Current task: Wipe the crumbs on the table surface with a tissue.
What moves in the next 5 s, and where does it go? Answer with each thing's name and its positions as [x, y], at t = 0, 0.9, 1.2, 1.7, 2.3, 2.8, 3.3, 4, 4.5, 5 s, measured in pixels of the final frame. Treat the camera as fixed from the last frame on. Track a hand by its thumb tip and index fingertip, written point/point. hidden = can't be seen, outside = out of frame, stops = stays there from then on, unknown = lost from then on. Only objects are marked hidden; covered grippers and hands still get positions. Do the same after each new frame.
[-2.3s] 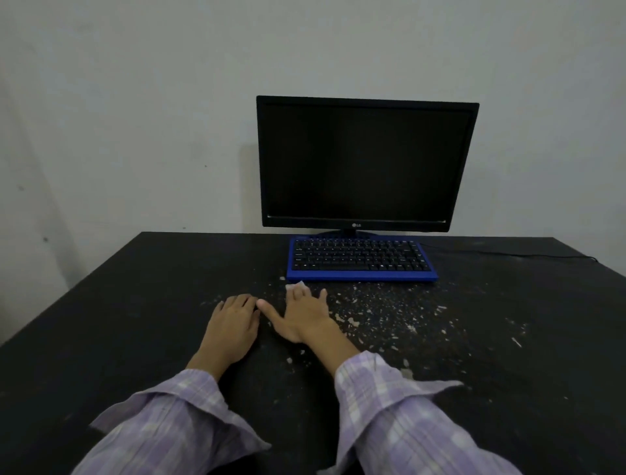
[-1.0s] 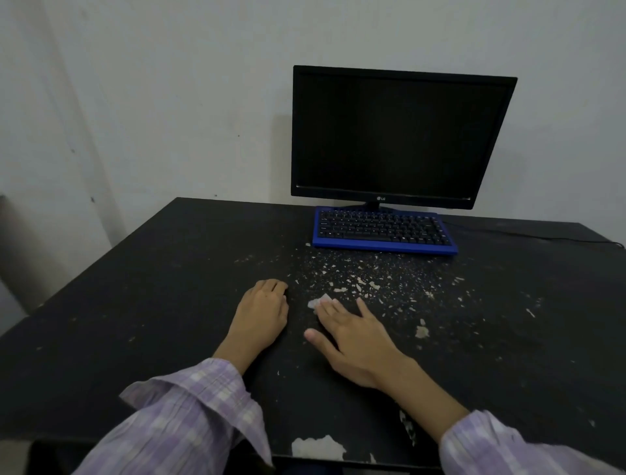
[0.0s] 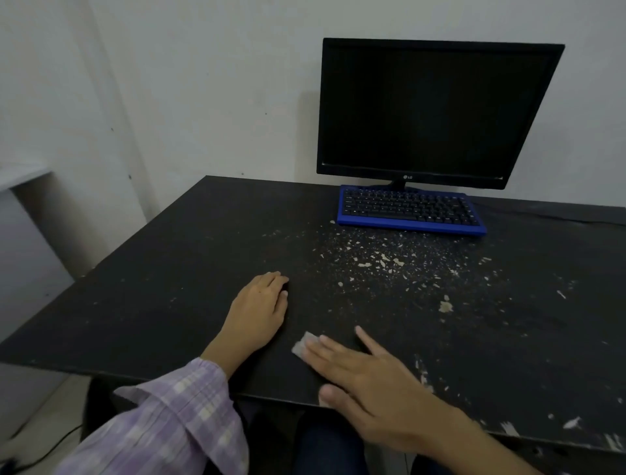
white tissue: [304, 345] [308, 350] [306, 285] [294, 261] [311, 213] [285, 203] [305, 194] [268, 214] [294, 253] [286, 323]
left hand: [287, 288]/[289, 269] [288, 282]/[289, 266] [274, 267]/[276, 253] [274, 248]/[275, 237] [277, 232]/[278, 221] [279, 231]/[279, 219] [278, 232]/[279, 220] [265, 231]/[264, 221] [263, 250]/[265, 236] [272, 281]/[280, 260]
right hand: [321, 382]/[298, 341] [314, 392]/[308, 364] [302, 306]/[298, 278] [283, 284]/[288, 260] [289, 226]/[308, 212] [278, 212]/[283, 204] [282, 202]/[304, 195] [269, 221]/[267, 213] [298, 264]/[288, 249] [302, 354]/[278, 317]

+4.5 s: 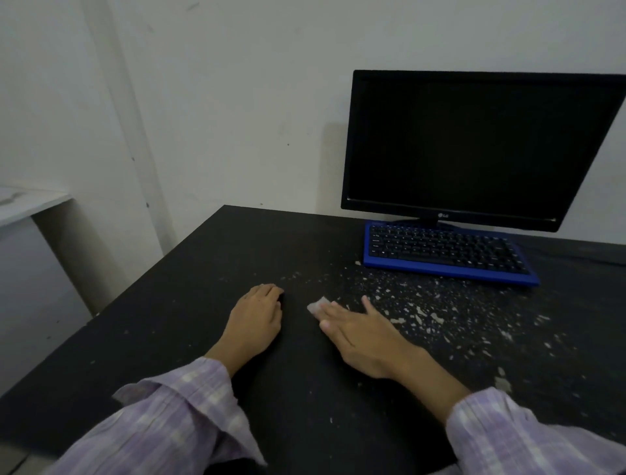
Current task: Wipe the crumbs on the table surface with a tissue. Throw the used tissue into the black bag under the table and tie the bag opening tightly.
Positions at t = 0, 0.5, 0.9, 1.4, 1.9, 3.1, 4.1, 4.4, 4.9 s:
white tissue: [318, 307] [311, 417] [360, 450] [451, 340] [473, 283] [481, 395] [380, 431] outside outside
left hand: [282, 299]/[284, 281] [292, 340]/[301, 314] [350, 350]/[359, 326] [419, 324]/[420, 305] [429, 311]/[427, 292] [447, 355]/[453, 353] [384, 417]/[382, 406] outside outside
right hand: [322, 323]/[310, 300] [333, 472]/[300, 402] outside/[357, 468] [449, 363]/[438, 331] [469, 292]/[463, 280] [497, 406]/[464, 385] [392, 407]/[375, 411] outside outside

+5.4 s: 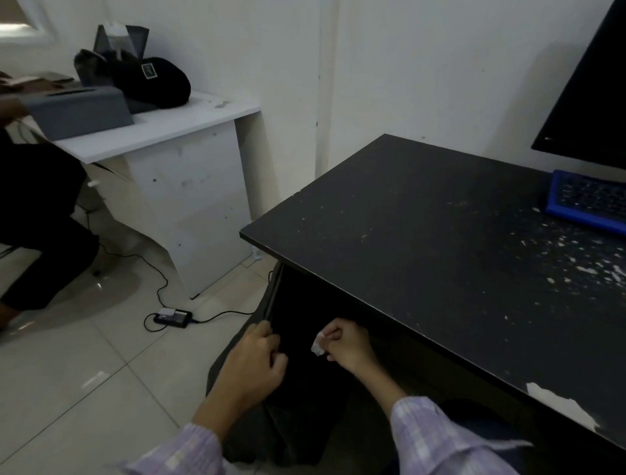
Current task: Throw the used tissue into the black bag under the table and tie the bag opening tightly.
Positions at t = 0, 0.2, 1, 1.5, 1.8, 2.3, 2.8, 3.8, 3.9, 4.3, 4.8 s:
black bag: [282, 392] [282, 391] [277, 373] [287, 372] [300, 374] [311, 366] [289, 357] [282, 373] [282, 374] [286, 360] [278, 361]
left hand: [283, 350]/[274, 362] [277, 347]/[264, 357] [236, 340]/[240, 339] [244, 349]/[239, 337] [236, 325]/[236, 317] [267, 299]/[274, 268] [304, 285]/[299, 295] [304, 307]/[310, 299] [310, 306]/[318, 322] [311, 273]/[304, 311] [297, 276]/[304, 307]
right hand: [321, 338]/[322, 335] [305, 336]/[301, 325] [325, 354]/[338, 371] [353, 334]/[346, 345] [383, 331]/[381, 342] [395, 331]/[377, 327] [327, 309]/[327, 301] [300, 313]/[297, 319] [308, 310]/[304, 315] [312, 291]/[312, 288] [295, 311]/[302, 311]

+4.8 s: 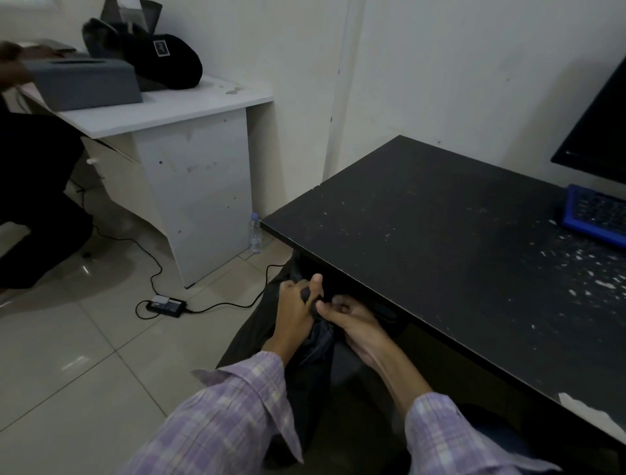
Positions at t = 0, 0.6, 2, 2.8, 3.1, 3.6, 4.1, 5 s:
left hand: [321, 271]/[323, 303] [336, 295]/[331, 312] [333, 301]/[329, 304] [319, 323]/[317, 315] [302, 309]/[297, 303] [331, 296]/[318, 288] [321, 282]/[317, 270] [319, 284]/[320, 316]
right hand: [314, 307]/[320, 307] [314, 323]/[323, 335] [320, 311]/[323, 309] [324, 333]/[335, 333] [351, 326]/[348, 326] [338, 305]/[326, 302] [323, 295]/[318, 291] [315, 315]/[306, 319]

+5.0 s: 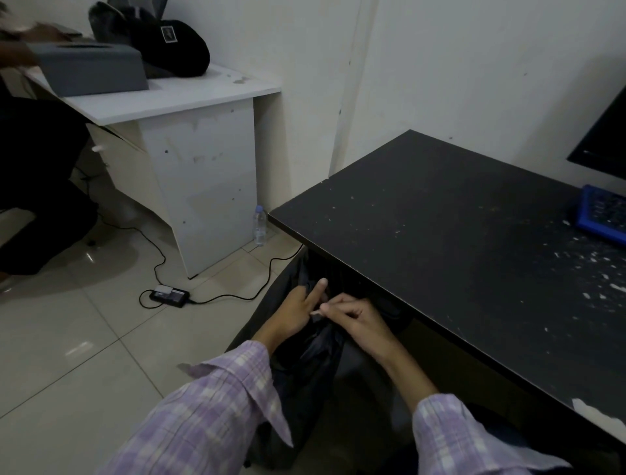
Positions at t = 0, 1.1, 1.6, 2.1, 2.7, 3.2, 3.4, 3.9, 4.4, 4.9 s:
black bag: [298, 360] [300, 368] [296, 370] [287, 367] [284, 367] [288, 367] [289, 365] [290, 365] [291, 360] [288, 351]
left hand: [326, 280]/[326, 312] [328, 313]/[330, 292] [317, 304]/[303, 309] [306, 314]/[295, 339] [301, 316]/[294, 339] [315, 311]/[299, 335] [313, 313]/[302, 334] [306, 324]/[305, 341] [308, 310]/[310, 334] [309, 307]/[312, 323]
right hand: [321, 311]/[313, 314] [328, 320]/[329, 313] [317, 294]/[315, 303] [316, 293]/[312, 297] [308, 296]/[310, 304] [321, 294]/[314, 298] [326, 293]/[315, 296] [323, 300]/[321, 296] [326, 294]/[317, 299] [318, 298]/[315, 297]

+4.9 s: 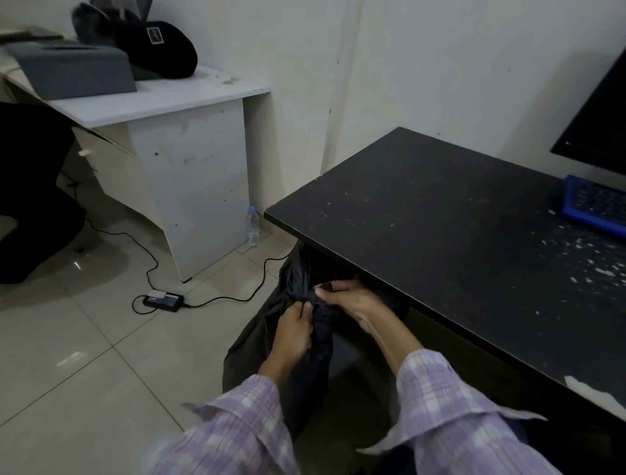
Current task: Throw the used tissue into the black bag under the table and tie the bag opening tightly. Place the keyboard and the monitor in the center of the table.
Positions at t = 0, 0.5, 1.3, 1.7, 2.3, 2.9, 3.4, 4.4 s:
black bag: [289, 348] [290, 352] [295, 358] [297, 368] [294, 309] [294, 309] hidden hidden
blue and black keyboard: [599, 205] [599, 205] [599, 205] [599, 205] [599, 205] [599, 205] [599, 205] outside
left hand: [308, 303]/[311, 319] [320, 302]/[315, 324] [309, 308]/[300, 317] [302, 300]/[298, 299] [398, 280]/[396, 283] [595, 269]/[587, 268] outside/[613, 208] [613, 249]/[581, 194]
right hand: [316, 294]/[313, 293] [333, 288]/[324, 287] [329, 290]/[326, 286] [338, 293]/[330, 281] [419, 314]/[408, 296] outside outside outside

